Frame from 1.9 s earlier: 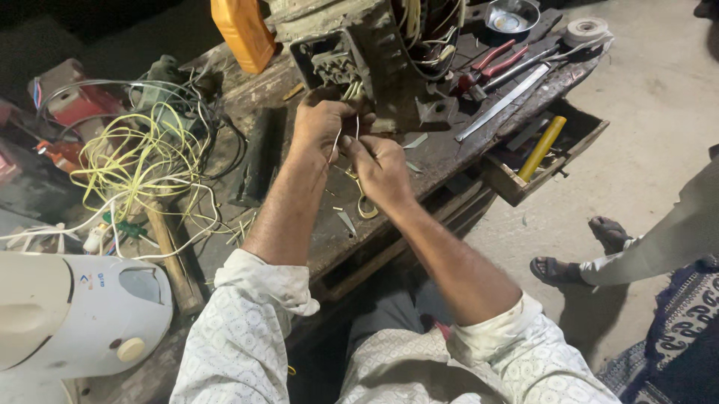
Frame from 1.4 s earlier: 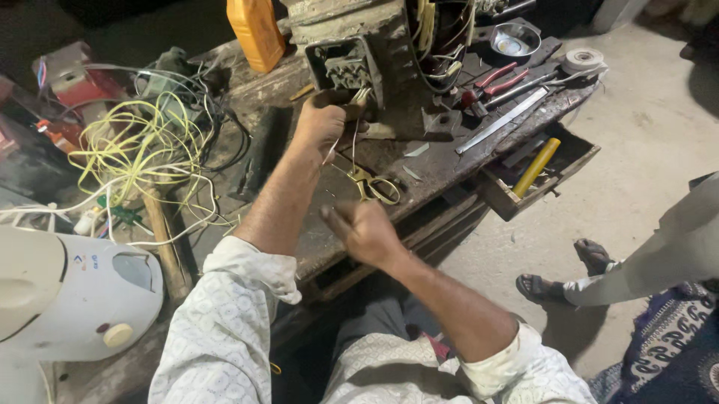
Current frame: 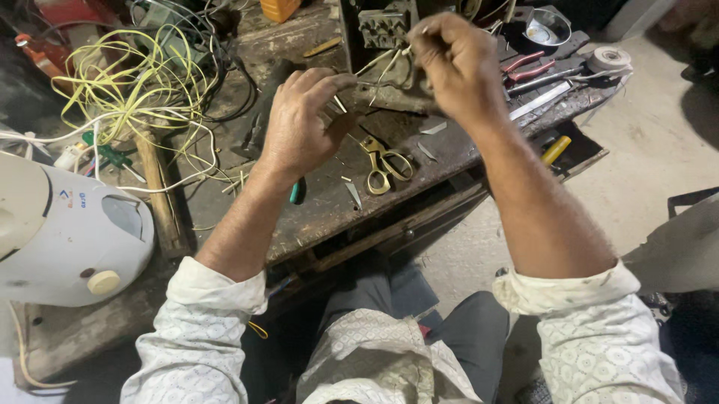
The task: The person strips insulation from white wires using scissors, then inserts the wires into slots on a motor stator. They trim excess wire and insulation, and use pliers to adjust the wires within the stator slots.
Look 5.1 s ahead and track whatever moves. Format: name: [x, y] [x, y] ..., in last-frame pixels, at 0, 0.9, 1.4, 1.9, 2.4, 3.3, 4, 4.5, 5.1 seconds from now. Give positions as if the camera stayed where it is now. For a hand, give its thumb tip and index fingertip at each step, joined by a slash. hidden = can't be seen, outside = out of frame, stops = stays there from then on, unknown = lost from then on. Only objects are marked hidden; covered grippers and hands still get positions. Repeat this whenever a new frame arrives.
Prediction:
small steel bowl: [546, 27] [546, 27] [546, 27] [546, 27] [546, 27] [546, 27] outside outside outside
red-handled pliers: [524, 66] [524, 66] [524, 66] [537, 43] outside outside stops
steel socket wrench: [541, 81] [541, 81] [541, 81] [509, 72] [526, 44] outside stops
left hand: [363, 116]/[348, 77] [418, 187]/[414, 178] [444, 163]/[438, 149] [405, 166]/[396, 148] [417, 155]/[400, 139] [418, 146]/[400, 137] [539, 145]/[528, 142] [555, 131]/[547, 127] [571, 99]/[557, 99]
right hand: [407, 41]/[405, 46] [515, 164]/[530, 149] [505, 133]/[510, 77] [510, 86]/[517, 47] [506, 57]/[502, 24] [555, 60]/[562, 42] [543, 23]/[544, 13] outside [592, 33]/[593, 28]

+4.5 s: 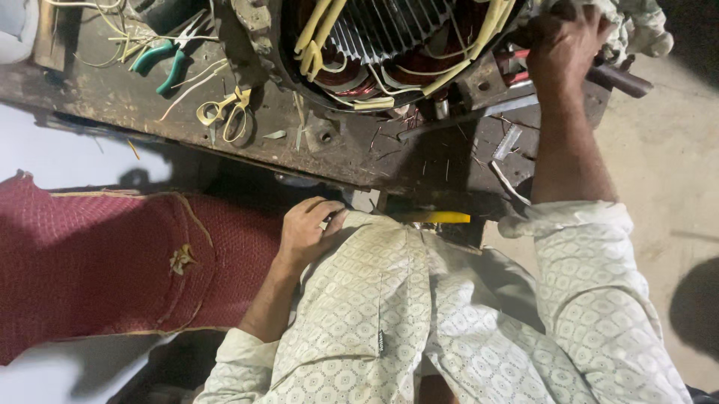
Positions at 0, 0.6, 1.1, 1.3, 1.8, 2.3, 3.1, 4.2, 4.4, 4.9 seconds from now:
roll of white cloth tape: [543, 198] [543, 198] [543, 198] [543, 198] [524, 238] [544, 203] [547, 211] [544, 205] stops
white cloth tape strip: [508, 185] [508, 185] [508, 185] [508, 185] [544, 206] [582, 229] [541, 237] [439, 342] [420, 340] [377, 341]
small steel bowl: [563, 54] [543, 6] hidden hidden hidden hidden hidden hidden hidden hidden
left hand: [346, 213]/[339, 206] [369, 204]/[363, 194] [389, 217]/[388, 202] [374, 214]/[380, 190] [371, 239]/[380, 222] [420, 250]/[426, 236] [533, 227]/[556, 189] [426, 338]/[422, 334] [400, 336]/[401, 330] [313, 324]/[303, 325]
right hand: [539, 18]/[531, 18] [535, 158]/[540, 155] [585, 244]/[591, 254] [585, 276]/[602, 280] [522, 231]/[533, 227] [522, 214]/[556, 189] [521, 224]/[545, 194] [454, 355]/[466, 317] [427, 346]/[432, 329] [469, 353]/[474, 346]

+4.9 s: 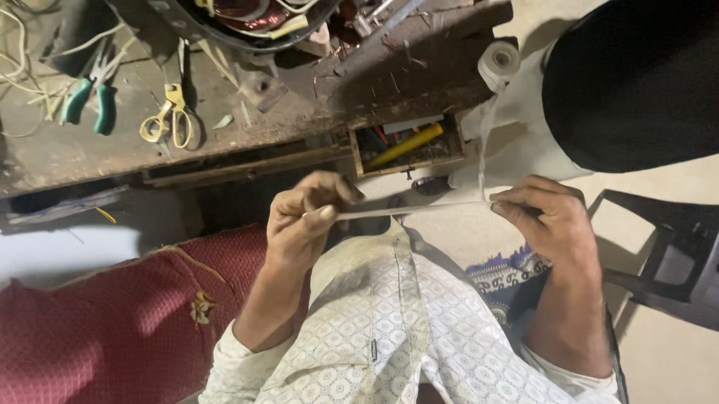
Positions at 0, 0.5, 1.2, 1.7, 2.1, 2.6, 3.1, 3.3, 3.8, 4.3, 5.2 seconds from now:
white cloth tape strip: [399, 210] [348, 167] [304, 199] [320, 213] [332, 211] [295, 269] [267, 299] [268, 301] [269, 309] [273, 303] [280, 287]
flat steel blade: [382, 31] [382, 31] [382, 31] outside [364, 35] [342, 21] [335, 36] [332, 42] [335, 35] [330, 45] outside
left hand: [329, 214]/[322, 227] [142, 197]/[131, 181] [265, 200]/[262, 188] [278, 203]/[274, 192] [307, 198]/[305, 186] [274, 262]/[272, 249] [237, 298]/[235, 290] [241, 299]/[239, 289] [244, 310]/[242, 299] [246, 303]/[245, 293] [261, 280]/[261, 270]
right hand: [498, 207]/[498, 197] [526, 144]/[523, 143] [393, 34]/[386, 18] [406, 16]/[400, 1] [412, 41]/[400, 26] [381, 36]/[388, 28] [356, 20]/[356, 8] [363, 46]/[364, 39] [368, 42]/[373, 37] [356, 64]/[370, 60] [381, 14]/[383, 4]

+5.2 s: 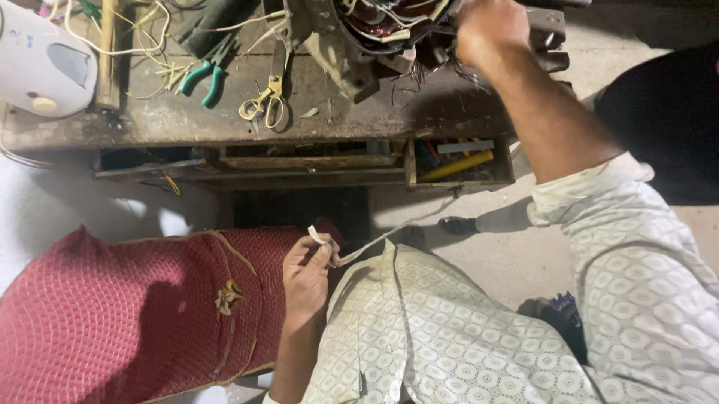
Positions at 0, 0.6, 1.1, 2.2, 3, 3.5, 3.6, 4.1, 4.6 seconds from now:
white cloth tape strip: [339, 259] [397, 208] [401, 160] [359, 99] [351, 85] [365, 84] [363, 87] [380, 85] [394, 85]
flat steel blade: [447, 11] outside [486, 83] [383, 57] [392, 44] [415, 36] [482, 7] outside outside
left hand: [325, 248]/[327, 238] [393, 195]/[394, 186] [407, 171]/[408, 165] [355, 110]/[357, 110] [346, 98]/[348, 99] [361, 100]/[363, 99] [361, 101]/[363, 99] [378, 98]/[379, 97] [388, 97]/[390, 96]
right hand: [469, 38]/[471, 32] [465, 38]/[467, 39] [494, 103]/[498, 89] [409, 93]/[408, 83] [411, 74]/[418, 70] [447, 59]/[440, 53] [476, 46]/[470, 35] [493, 2]/outside [478, 51]/[477, 40]

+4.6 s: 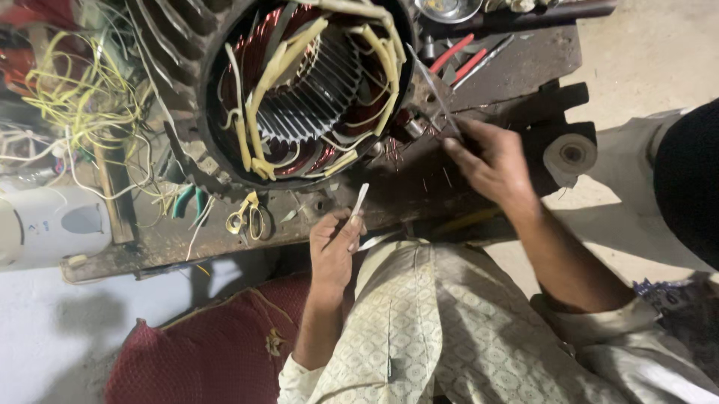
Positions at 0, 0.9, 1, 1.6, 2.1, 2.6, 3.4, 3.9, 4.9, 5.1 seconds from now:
white cloth tape strip: [359, 202] [366, 237] [368, 237] [382, 256] [430, 230] [439, 234] [466, 237] [449, 249] [398, 291] [399, 291]
flat steel blade: [433, 92] [468, 155] stops
left hand: [354, 220]/[357, 214] [354, 248]/[359, 248] [356, 249]/[361, 249] [376, 271]/[382, 265] [420, 250]/[424, 242] [430, 250]/[438, 247] [457, 248]/[462, 248] [437, 261]/[444, 256] [387, 299]/[391, 298] [387, 299]/[392, 295]
right hand: [450, 146]/[451, 125] [488, 169]/[488, 149] [477, 171]/[483, 157] [394, 173]/[390, 168] [446, 230]/[445, 210] [459, 242]/[455, 229] outside outside outside outside

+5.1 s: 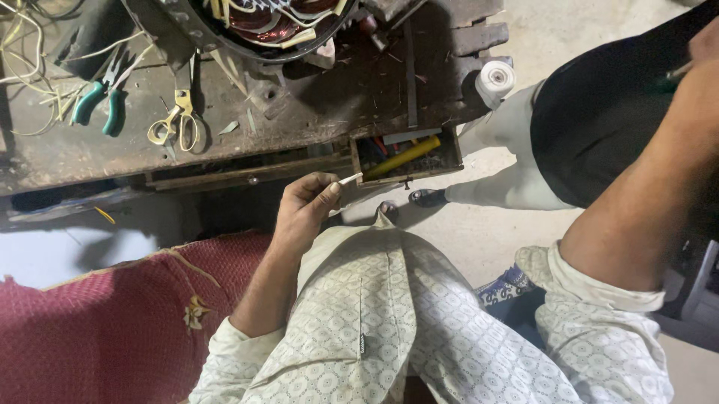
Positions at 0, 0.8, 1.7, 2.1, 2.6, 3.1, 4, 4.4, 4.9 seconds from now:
brass-handled scissors: [182, 110] [182, 110] [231, 122] [260, 137] [233, 200] [228, 201] [264, 201] [266, 205] [272, 208]
white cloth tape strip: [349, 180] [347, 147] [201, 172] [206, 162] [203, 158] [197, 153] [202, 159] [211, 164] [215, 161]
left hand: [337, 186]/[342, 187] [341, 158]/[349, 156] [195, 165]/[204, 172] [201, 154]/[212, 157] [202, 163]/[206, 151] [192, 161]/[201, 146] [198, 168]/[205, 153] [209, 172]/[216, 161] [212, 181]/[217, 161]
right hand: [678, 25]/[679, 25] [350, 141]/[350, 135] [235, 151]/[238, 131] [260, 177]/[262, 135] [235, 206]/[248, 211] [236, 206]/[243, 211] [283, 230]/[274, 209] [290, 226]/[274, 219] [285, 242]/[290, 227]

